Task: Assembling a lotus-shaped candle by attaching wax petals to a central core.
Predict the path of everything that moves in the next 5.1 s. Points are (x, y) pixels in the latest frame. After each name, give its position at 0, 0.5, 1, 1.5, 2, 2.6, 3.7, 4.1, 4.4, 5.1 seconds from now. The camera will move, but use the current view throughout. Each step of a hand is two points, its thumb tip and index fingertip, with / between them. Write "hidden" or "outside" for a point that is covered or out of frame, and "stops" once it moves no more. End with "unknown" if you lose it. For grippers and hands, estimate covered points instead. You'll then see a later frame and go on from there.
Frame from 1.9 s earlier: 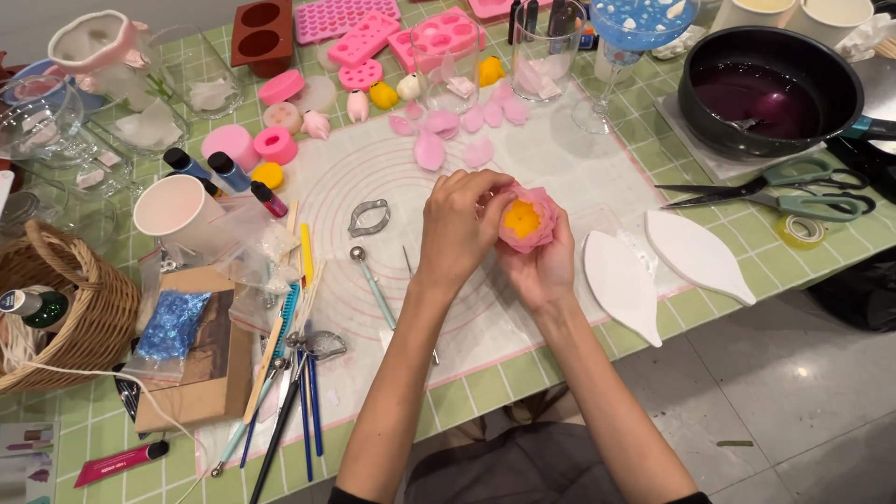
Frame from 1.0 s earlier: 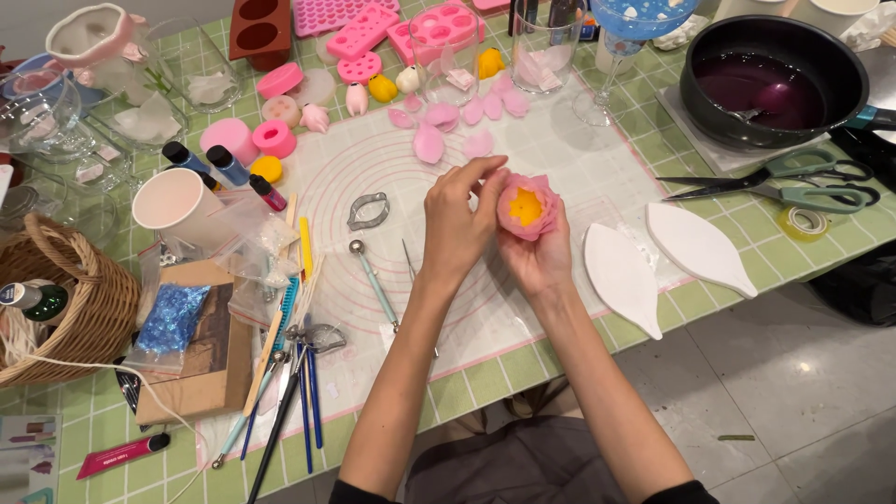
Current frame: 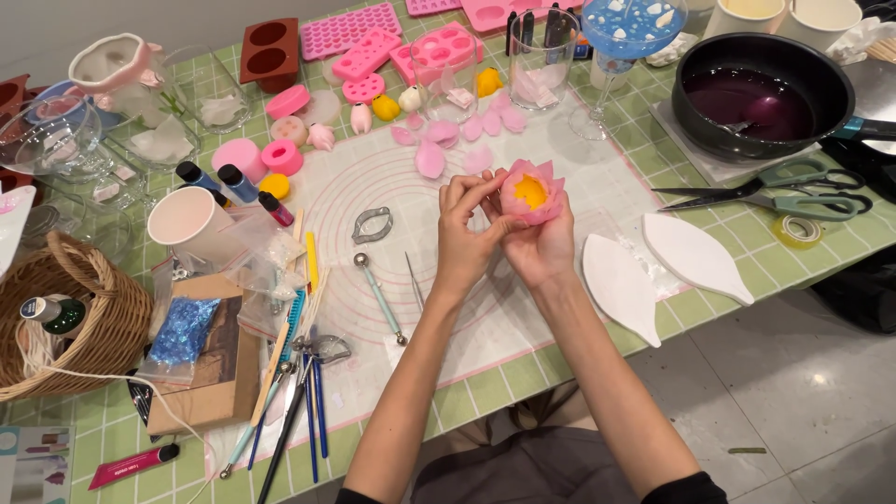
pink wax lotus with yellow core: (532, 193) (534, 194) (518, 206) (518, 210) (521, 211) (538, 204) (536, 202) (537, 200) (540, 202) (646, 193)
left hand: (528, 227)/(504, 176) (527, 227)/(502, 181) (493, 193)/(485, 172) (491, 191)/(490, 183) (486, 192)/(489, 179) (534, 246)/(513, 196) (528, 233)/(505, 192) (530, 233)/(506, 191) (533, 233)/(499, 194) (632, 227)/(600, 159)
right hand: (557, 181)/(513, 166) (563, 176)/(517, 167) (541, 184)/(503, 180) (542, 187)/(509, 184) (544, 188)/(512, 186) (552, 188)/(526, 184) (556, 185)/(524, 181) (557, 181)/(517, 178) (563, 183)/(525, 180) (678, 170)/(630, 165)

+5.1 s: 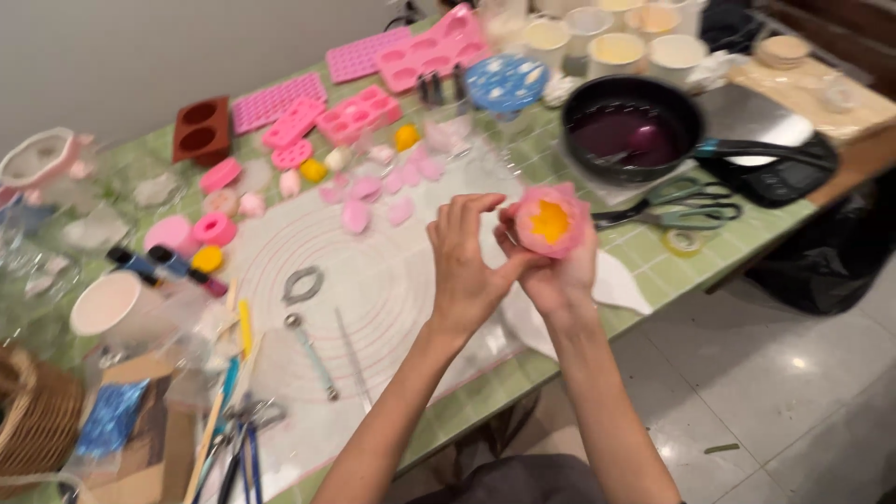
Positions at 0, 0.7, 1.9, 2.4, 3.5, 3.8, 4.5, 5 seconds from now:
pink wax lotus with yellow core: (550, 221) (879, 304) (638, 217) (426, 256) (402, 275) (404, 275) stops
crumpled white tissue: hidden hidden (532, 148) (374, 271) hidden hidden (330, 264) (354, 250)
left hand: (539, 254)/(498, 198) (726, 65)/(730, 61) (539, 159)/(538, 164) (370, 283)/(375, 269) (364, 258)/(352, 257) (371, 261)/(354, 253) (350, 261)/(342, 256) (361, 255)/(356, 247)
right hand: (580, 196)/(538, 196) outside/(876, 271) (672, 191)/(625, 186) (451, 231)/(418, 231) (424, 241)/(395, 250) stops

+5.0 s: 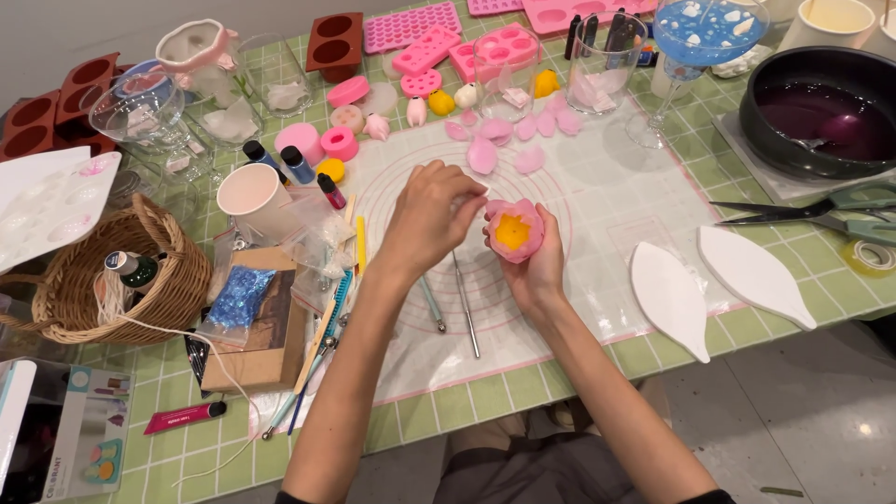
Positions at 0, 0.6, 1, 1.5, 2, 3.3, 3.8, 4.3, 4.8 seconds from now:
pink wax lotus with yellow core: (514, 231) (518, 230) (520, 231) (529, 226) (541, 200) (514, 225) stops
crumpled white tissue: (476, 199) (473, 196) (471, 193) (468, 190) (468, 246) (471, 178) (486, 192) (471, 187) (483, 188)
left hand: (482, 205)/(479, 196) (482, 202)/(484, 199) (490, 194)/(494, 192) (491, 187)/(486, 181) (472, 236)/(465, 226) (471, 182)/(477, 168) (483, 188)/(494, 184) (475, 187)/(484, 169) (494, 199)/(492, 181)
right hand: (541, 206)/(500, 205) (545, 207)/(513, 202) (548, 208)/(514, 203) (546, 205)/(513, 198) (543, 184)/(520, 174) (519, 199)/(486, 214) (519, 198)/(485, 213) (519, 196)/(485, 209) (523, 193)/(488, 200)

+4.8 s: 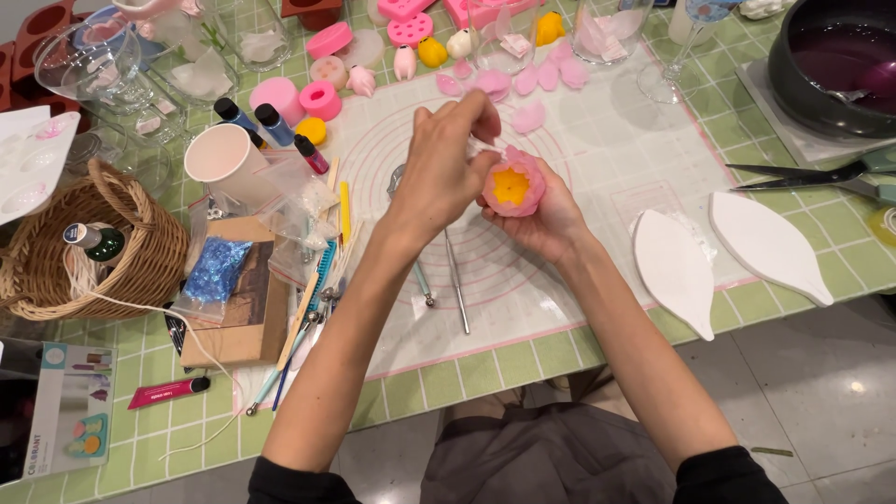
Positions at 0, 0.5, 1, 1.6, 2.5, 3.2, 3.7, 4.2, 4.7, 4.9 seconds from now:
pink wax lotus with yellow core: (512, 185) (518, 186) (516, 189) (516, 192) (513, 187) (519, 189) (525, 184) (538, 158) (506, 153) (506, 156)
crumpled white tissue: (482, 147) (500, 153) (499, 152) (501, 155) (487, 148) (495, 130) (463, 126) (358, 260) stops
left hand: (494, 159)/(492, 139) (502, 161)/(499, 120) (499, 160)/(497, 116) (500, 156)/(503, 115) (490, 153)/(486, 111) (502, 129)/(502, 89) (477, 131)/(473, 90) (498, 202)/(470, 147) (501, 198)/(467, 129) (498, 199)/(468, 127)
right hand: (526, 151)/(489, 160) (528, 152)/(493, 147) (522, 148)/(494, 153) (522, 149)/(495, 152) (522, 146)/(492, 161) (525, 150)/(490, 175) (533, 148)/(498, 169) (566, 128)/(514, 135) (532, 140)/(486, 129) (535, 146)/(488, 131)

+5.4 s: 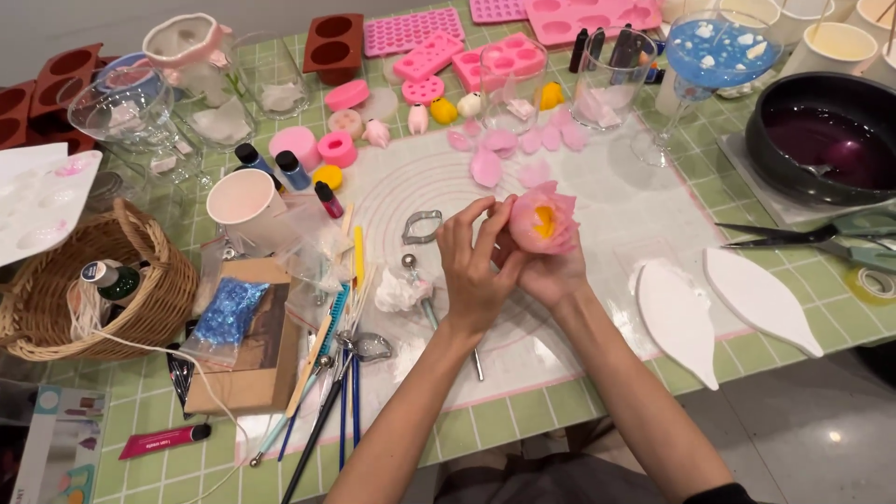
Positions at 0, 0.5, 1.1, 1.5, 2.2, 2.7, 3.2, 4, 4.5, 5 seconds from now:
pink wax lotus with yellow core: (542, 220) (548, 218) (543, 217) (542, 218) (523, 203) (522, 198) (515, 209) (575, 215) stops
left hand: (524, 249)/(509, 200) (535, 249)/(512, 212) (531, 245)/(510, 212) (527, 246)/(506, 211) (503, 234)/(488, 191) (487, 221)/(478, 176) (498, 242)/(486, 190) (430, 141)/(429, 131) (435, 145)/(432, 144) (449, 171)/(441, 149)
right hand: (555, 206)/(517, 200) (552, 203)/(515, 201) (549, 204)/(512, 202) (546, 205)/(509, 206) (541, 193)/(499, 190) (551, 184)/(511, 167) (542, 193)/(499, 178) (596, 199)/(577, 182) stops

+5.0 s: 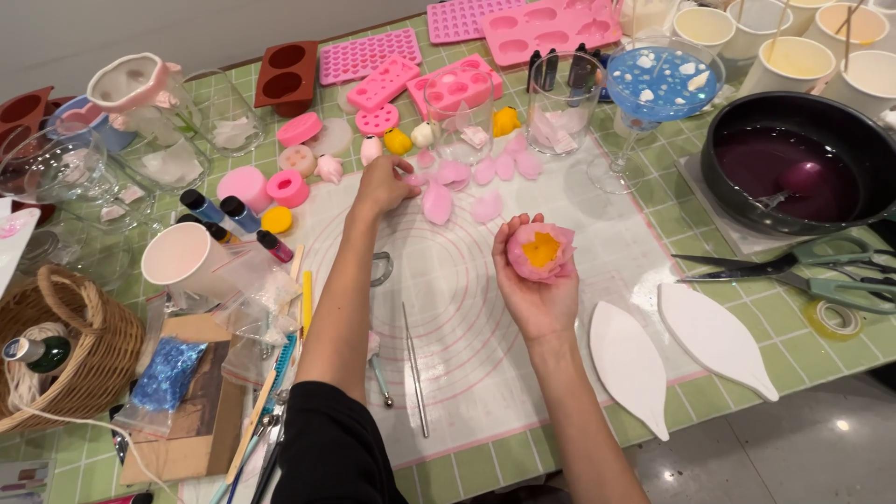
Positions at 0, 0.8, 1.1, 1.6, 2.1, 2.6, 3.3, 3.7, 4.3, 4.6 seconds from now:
pink wax lotus with yellow core: (542, 252) (628, 281) (767, 320) (798, 320) (785, 310) (677, 311) (598, 322) (588, 315) (570, 291) (558, 279)
pink wax petal: (413, 179) (665, 134) (706, 131) (760, 127) (802, 125) (823, 261) hidden hidden hidden hidden
left hand: (418, 195)/(409, 172) (604, 151)/(616, 115) (716, 142)/(733, 134) (692, 144)/(705, 139) (711, 123)/(727, 116) (666, 220)/(692, 191) (556, 299)/(584, 292) (551, 294)/(579, 281) (531, 271)/(560, 259) (541, 262)/(548, 248)
right hand: (565, 233)/(540, 214) (663, 261)/(635, 239) (814, 304)/(788, 279) (841, 309)/(820, 280) (829, 297)/(802, 269) (713, 279)/(647, 243) (630, 286)/(595, 279) (621, 275)/(588, 269) (601, 257)/(564, 246) (585, 247)/(547, 230)

